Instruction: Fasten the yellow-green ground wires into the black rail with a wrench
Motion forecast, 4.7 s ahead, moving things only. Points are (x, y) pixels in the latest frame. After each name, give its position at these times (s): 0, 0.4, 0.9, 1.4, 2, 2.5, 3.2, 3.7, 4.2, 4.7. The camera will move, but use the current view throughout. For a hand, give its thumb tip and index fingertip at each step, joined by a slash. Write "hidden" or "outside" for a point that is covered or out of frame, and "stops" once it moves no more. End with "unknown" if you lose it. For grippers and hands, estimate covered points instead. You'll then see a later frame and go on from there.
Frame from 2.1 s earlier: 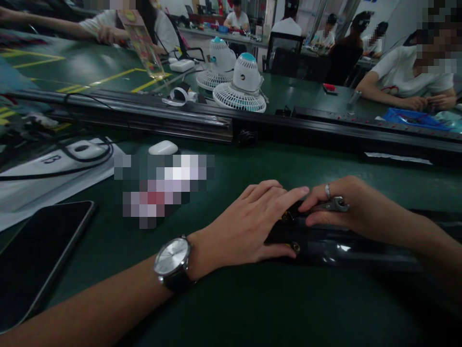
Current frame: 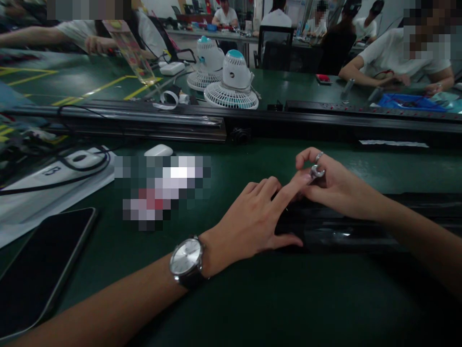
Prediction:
small silver wrench: (315, 174) (318, 174) (313, 178) (310, 173) (316, 171) (313, 175) (310, 175) (310, 172) (308, 176) (306, 178)
left hand: (303, 244)/(305, 181) (301, 250)/(309, 181) (297, 251)/(306, 182) (289, 232)/(301, 178) (295, 251)/(307, 181) (288, 237)/(309, 181) (292, 244)/(303, 174) (292, 243)/(301, 174) stops
right hand: (302, 192)/(298, 173) (305, 190)/(297, 171) (304, 197)/(288, 182) (301, 191)/(298, 194) (300, 191)/(299, 194) (299, 193)/(295, 195) (296, 192)/(297, 197) (296, 190)/(296, 194) (295, 194)/(292, 197) (295, 194)/(293, 200)

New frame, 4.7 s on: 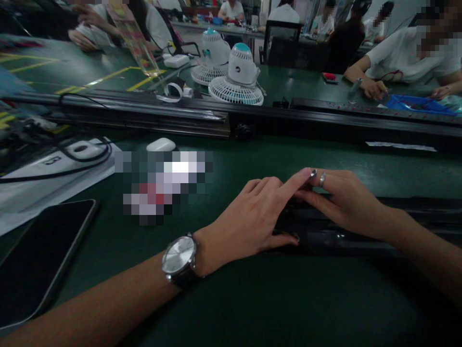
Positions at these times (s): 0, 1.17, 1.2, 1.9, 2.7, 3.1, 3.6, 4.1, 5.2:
small silver wrench: (313, 177) (315, 187) (315, 187) (314, 179) (323, 175) (328, 184) (331, 199) (342, 196) (327, 187)
right hand: (300, 194)/(298, 200) (297, 200)/(294, 210) (297, 199)/(294, 209) (303, 192)/(298, 191) (308, 188)/(311, 182) (310, 190)/(317, 189) (311, 197)/(319, 204) (318, 192)/(319, 190) (305, 196)/(307, 210)

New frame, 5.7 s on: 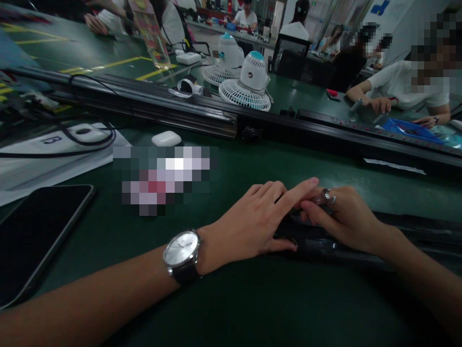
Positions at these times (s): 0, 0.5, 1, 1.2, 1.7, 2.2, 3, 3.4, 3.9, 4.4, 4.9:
small silver wrench: (324, 199) (324, 197) (329, 199) (328, 199) (331, 189) (324, 196) (324, 195) (328, 200) (336, 184) (329, 195) (328, 199)
right hand: (303, 209)/(304, 220) (306, 208)/(304, 214) (307, 210)/(299, 211) (307, 210)/(299, 211) (310, 198)/(310, 207) (305, 204)/(304, 211) (307, 204)/(308, 213) (307, 207)/(304, 214) (312, 194)/(309, 199) (306, 204)/(308, 210) (308, 209)/(305, 212)

